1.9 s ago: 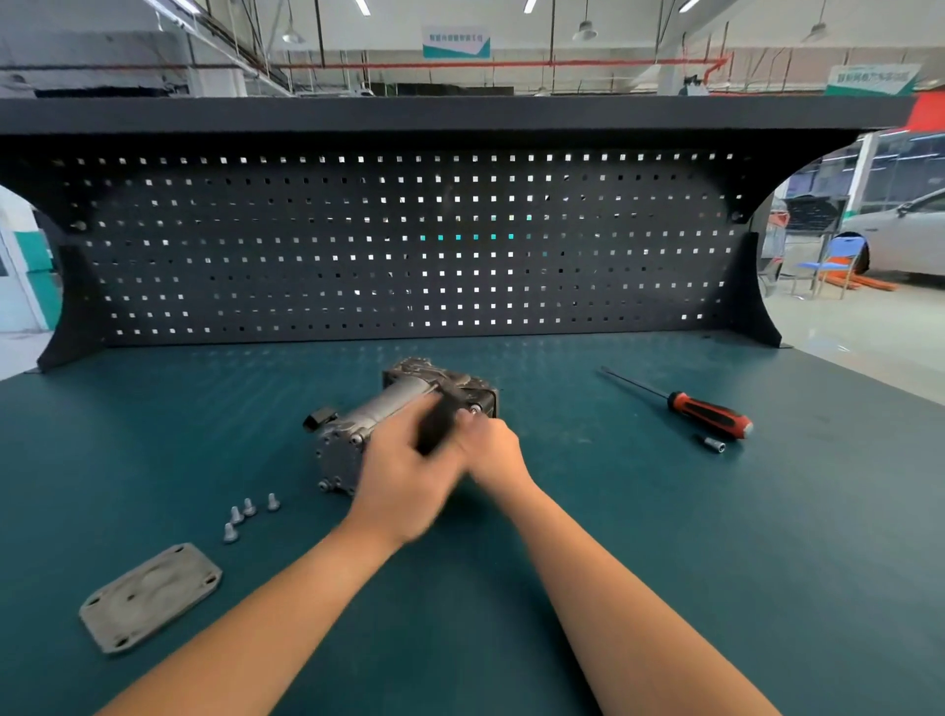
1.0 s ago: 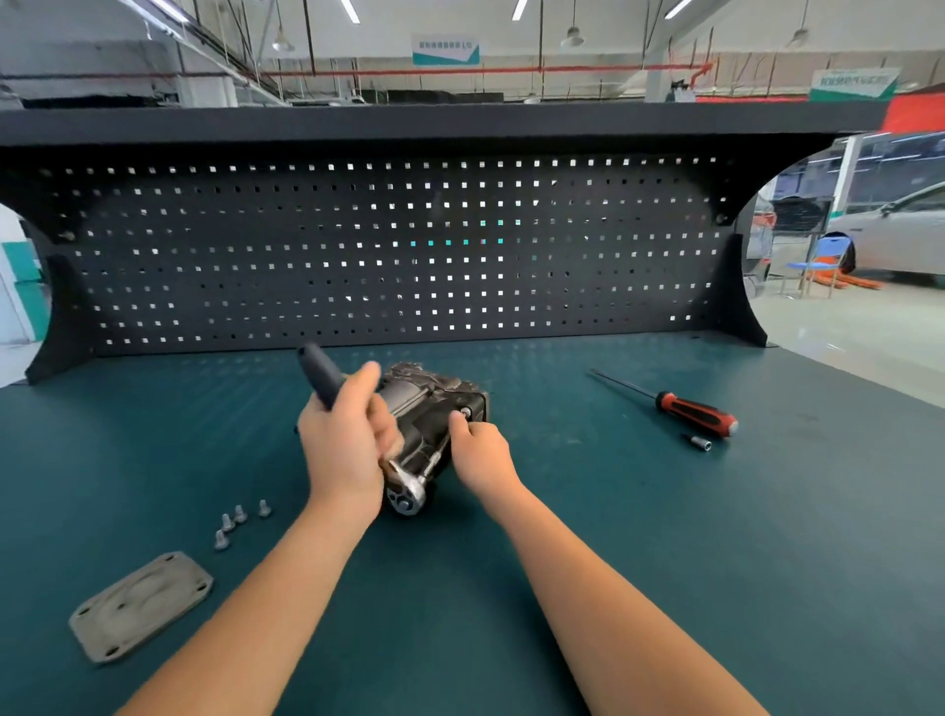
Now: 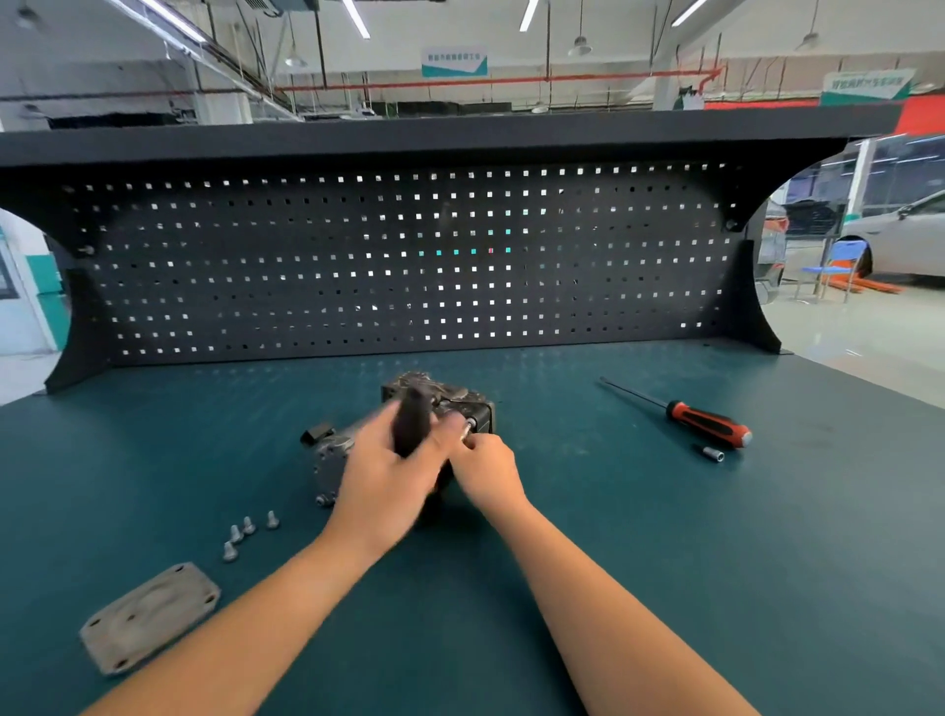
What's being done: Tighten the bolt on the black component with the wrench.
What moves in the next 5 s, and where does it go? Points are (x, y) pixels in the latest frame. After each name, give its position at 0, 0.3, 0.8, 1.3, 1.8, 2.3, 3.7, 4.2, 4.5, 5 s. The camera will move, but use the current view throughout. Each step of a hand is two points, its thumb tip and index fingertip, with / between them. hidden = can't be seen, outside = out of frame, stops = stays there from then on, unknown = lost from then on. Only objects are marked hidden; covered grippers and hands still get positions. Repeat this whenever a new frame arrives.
ratchet wrench with black handle and extension: (411, 450) (392, 464) (374, 447) (327, 472) (342, 468) (356, 473) (394, 447) (465, 504) (348, 463) (474, 548)
left hand: (460, 409)/(433, 443) (427, 384)/(394, 425) (392, 359)/(359, 400) (333, 372)/(310, 416) (340, 380)/(323, 440) (348, 393)/(333, 449) (445, 398)/(417, 432) (506, 490)/(480, 499) (336, 375)/(326, 421) (512, 547)/(489, 545)
right hand: (443, 423)/(464, 465) (452, 419)/(468, 462) (470, 438)/(491, 418) (474, 437)/(478, 408) stops

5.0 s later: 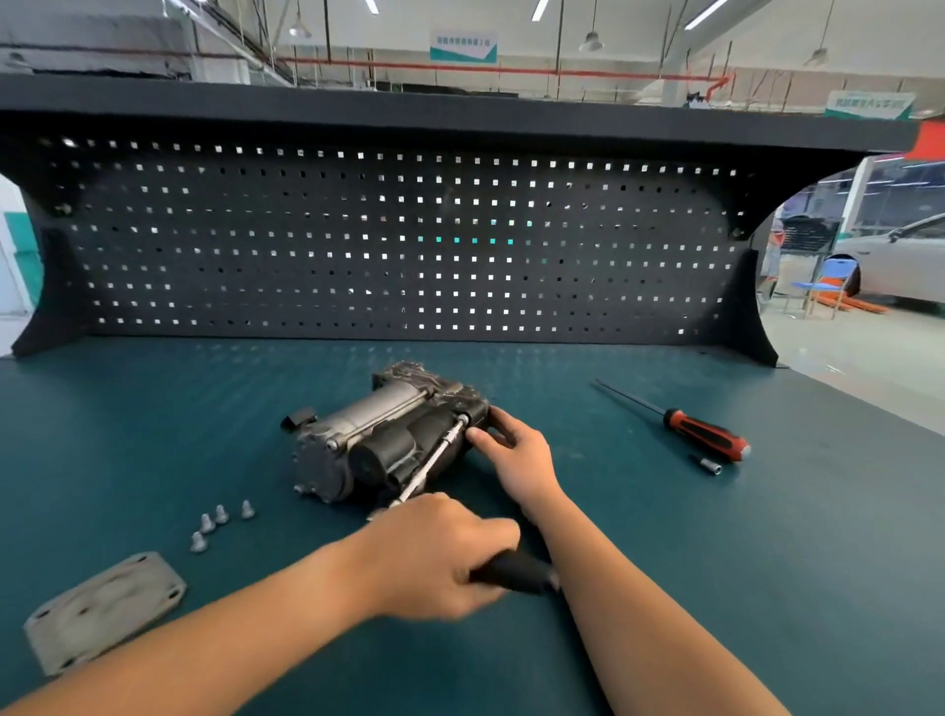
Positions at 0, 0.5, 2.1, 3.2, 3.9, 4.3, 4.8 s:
ratchet wrench with black handle and extension: (465, 558) (350, 475) (373, 461) (336, 466) (322, 447) (431, 537) (383, 432)
left hand: (506, 559)/(482, 555) (347, 385)/(330, 426) (421, 406)/(395, 435) (323, 380)/(298, 417) (305, 359)/(294, 393) (479, 546)/(477, 531) (456, 416)/(430, 442)
right hand: (467, 432)/(478, 404) (480, 408)/(490, 447) (438, 423)/(443, 470) (453, 413)/(456, 468) (444, 418)/(450, 463) (445, 426)/(442, 467) (446, 436)/(442, 468)

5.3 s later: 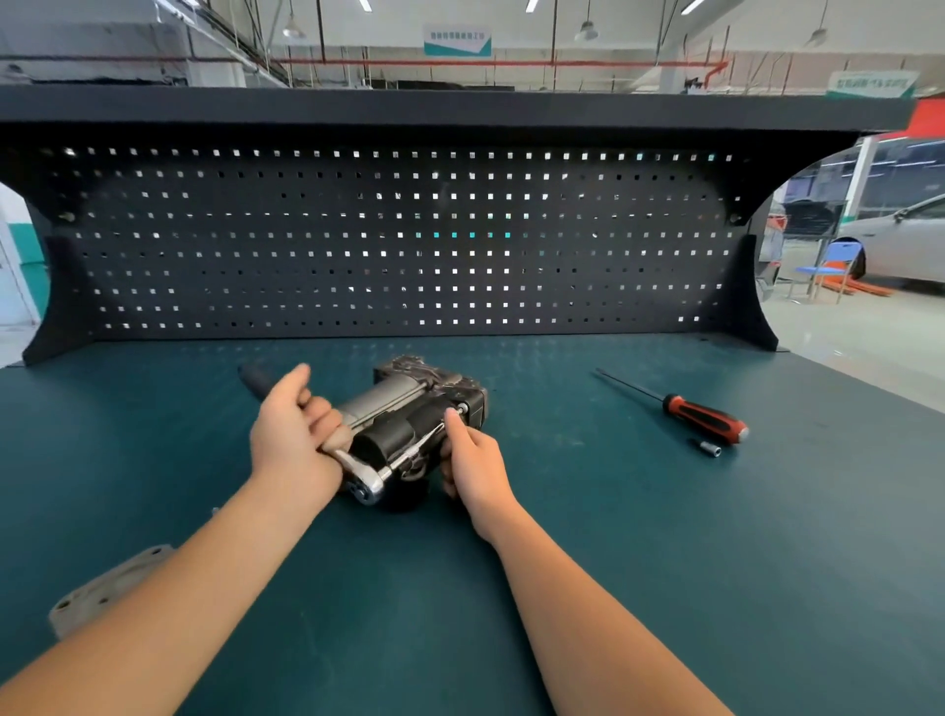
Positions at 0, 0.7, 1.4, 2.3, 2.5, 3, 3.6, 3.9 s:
ratchet wrench with black handle and extension: (331, 450) (321, 443) (324, 446) (394, 435) (442, 542) (349, 417) (414, 448) (337, 447)
left hand: (310, 366)/(297, 403) (298, 365)/(289, 401) (295, 363)/(291, 398) (460, 433)/(455, 455) (487, 544)/(492, 533) (364, 327)/(341, 366) (486, 444)/(477, 459) (324, 364)/(306, 397)
right hand: (442, 412)/(450, 450) (424, 420)/(452, 453) (432, 417)/(440, 455) (437, 422)/(436, 453) (437, 423)/(440, 459) (437, 413)/(442, 453) (437, 426)/(434, 448) (440, 418)/(438, 456)

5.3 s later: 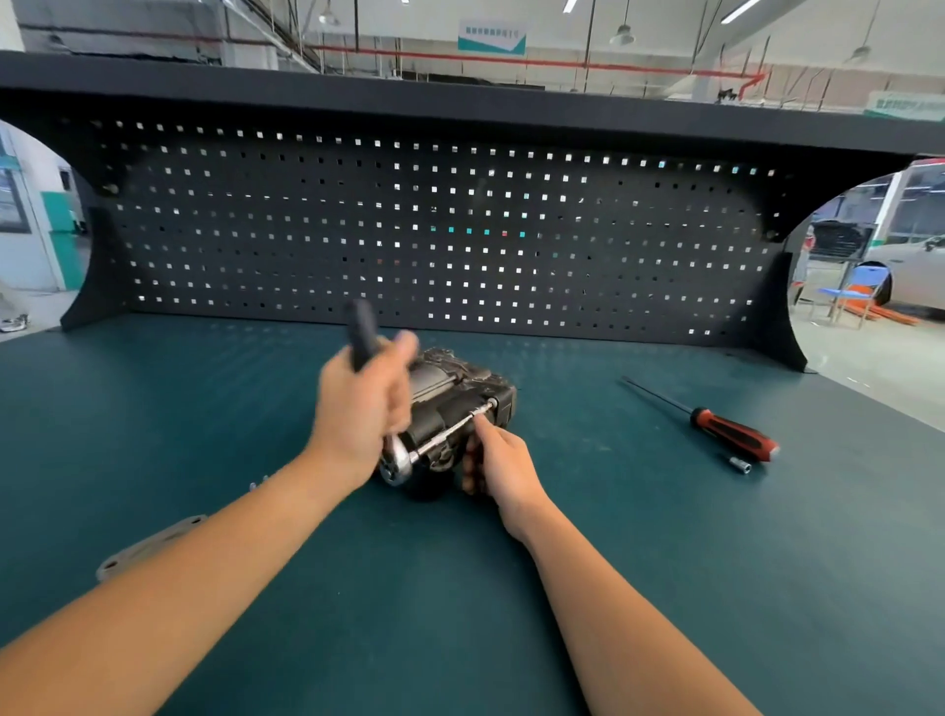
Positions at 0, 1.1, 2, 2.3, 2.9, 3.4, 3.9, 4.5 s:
ratchet wrench with black handle and extension: (382, 413) (467, 415) (171, 399) (149, 404) (189, 406) (250, 424) (222, 408) (200, 407)
black and silver compressor assembly: (436, 413) (418, 396) (409, 412) (410, 414) (467, 456) (485, 468) (518, 541) (504, 482)
left hand: (412, 341)/(381, 371) (505, 404)/(478, 419) (171, 303)/(144, 351) (168, 323)/(144, 362) (212, 336)/(201, 376) (295, 380)/(255, 418) (250, 350)/(237, 394) (222, 340)/(201, 401)
right hand: (471, 412)/(469, 446) (469, 422)/(459, 443) (506, 363)/(508, 370) (454, 372)/(463, 368) (555, 467)/(550, 450) (511, 411)/(522, 420) (580, 552)/(580, 476) (429, 556)/(521, 483)

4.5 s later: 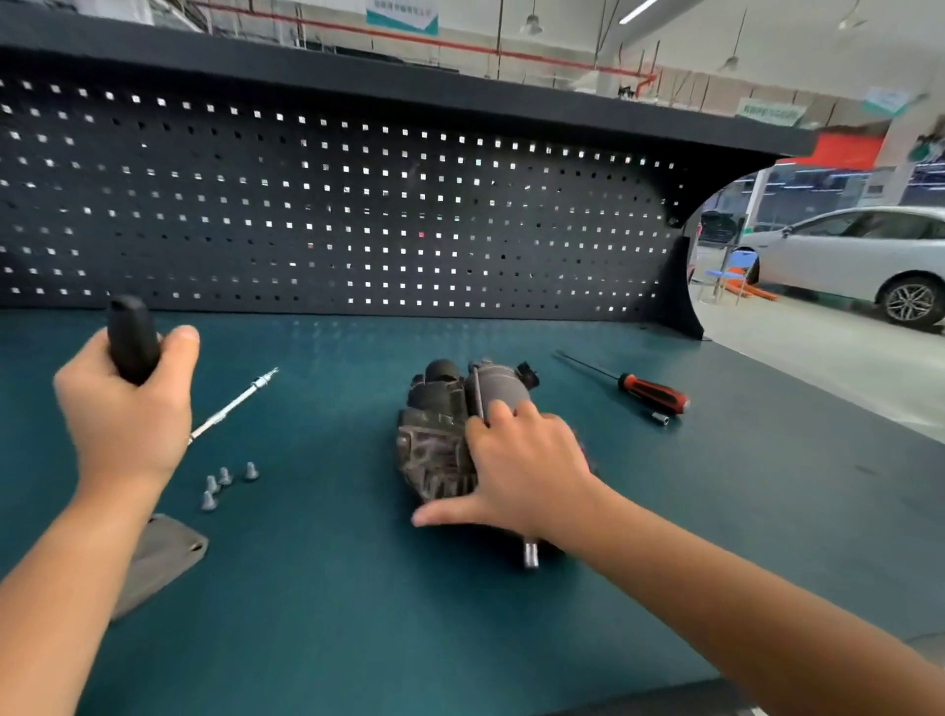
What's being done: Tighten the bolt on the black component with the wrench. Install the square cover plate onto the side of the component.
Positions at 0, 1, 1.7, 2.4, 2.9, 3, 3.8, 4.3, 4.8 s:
ratchet wrench with black handle and extension: (145, 399) (71, 391) (115, 407) (145, 465) (161, 462) stops
black and silver compressor assembly: (475, 443) (448, 407) (450, 371) (450, 371) (450, 371) (450, 371) (450, 371) (447, 373) (449, 393)
square gray metal cover plate: (156, 558) (156, 558) (156, 558) (318, 505) (364, 421) (365, 422) (386, 391) (390, 395) (386, 419)
left hand: (171, 324)/(149, 391) (78, 298)/(52, 365) (156, 356)/(169, 358) (258, 415)/(270, 415) (333, 407)/(331, 425) (335, 408)/(339, 423) (352, 374)/(336, 342) (365, 376)/(354, 355) (363, 399)/(352, 376)
right hand: (412, 517)/(487, 445) (480, 438)/(469, 363) (324, 480)/(324, 429) (343, 500)/(354, 511) (356, 461)/(361, 384) (381, 476)/(374, 391) (402, 426)/(391, 377) (518, 354)/(534, 353) (529, 378)/(521, 388)

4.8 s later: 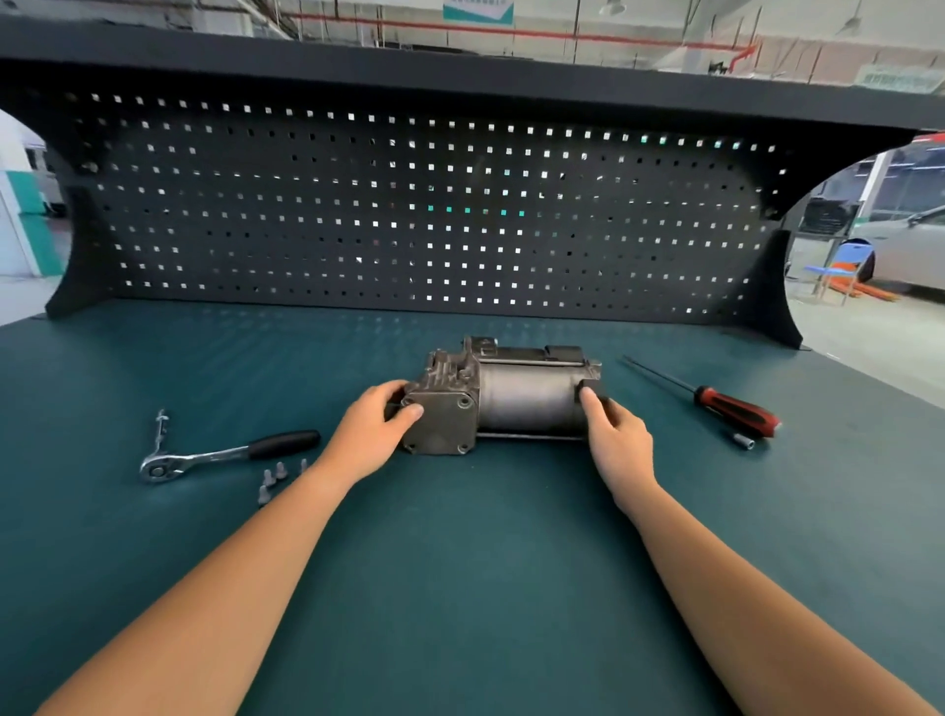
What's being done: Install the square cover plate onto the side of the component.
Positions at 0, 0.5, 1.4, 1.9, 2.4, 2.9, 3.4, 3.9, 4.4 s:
left hand: (417, 401)/(408, 376) (421, 408)/(410, 382) (416, 436)/(402, 439) (419, 428)/(404, 440) (419, 431)/(408, 442) (417, 428)/(404, 439) (413, 444)/(402, 446) (252, 445)/(257, 440) (280, 499)/(259, 494)
right hand: (593, 387)/(583, 397) (442, 449)/(428, 383) (443, 451)/(432, 384) (442, 443)/(433, 378) (439, 448)/(430, 377) (440, 442)/(431, 375) stops

